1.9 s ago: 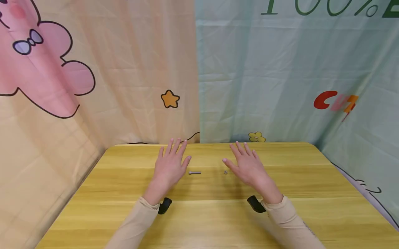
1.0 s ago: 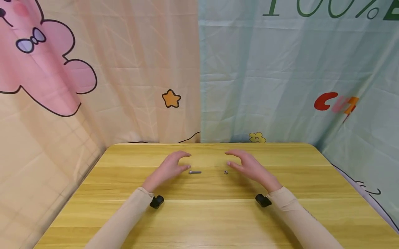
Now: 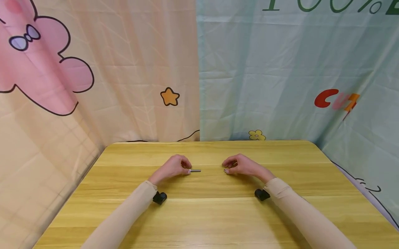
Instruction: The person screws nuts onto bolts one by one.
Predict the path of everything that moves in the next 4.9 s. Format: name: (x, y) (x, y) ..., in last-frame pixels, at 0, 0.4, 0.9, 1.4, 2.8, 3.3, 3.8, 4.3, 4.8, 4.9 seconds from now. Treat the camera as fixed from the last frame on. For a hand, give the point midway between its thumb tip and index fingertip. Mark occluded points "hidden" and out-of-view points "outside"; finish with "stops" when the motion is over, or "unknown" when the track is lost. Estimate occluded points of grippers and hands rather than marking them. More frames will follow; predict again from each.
silver metal bolt: (195, 171) (195, 171) (195, 170) (196, 168) (197, 154) (196, 151) (198, 147) (200, 146) stops
small silver hex nut: (225, 171) (225, 170) (225, 169) (226, 170) (224, 164) (223, 156) (219, 147) (215, 144) (210, 145) (210, 145)
left hand: (189, 172) (190, 172) (190, 171) (191, 169) (191, 155) (190, 152) (192, 149) (194, 147) stops
right hand: (223, 170) (223, 172) (223, 172) (223, 172) (222, 167) (221, 157) (217, 148) (213, 146) (209, 146) (208, 146)

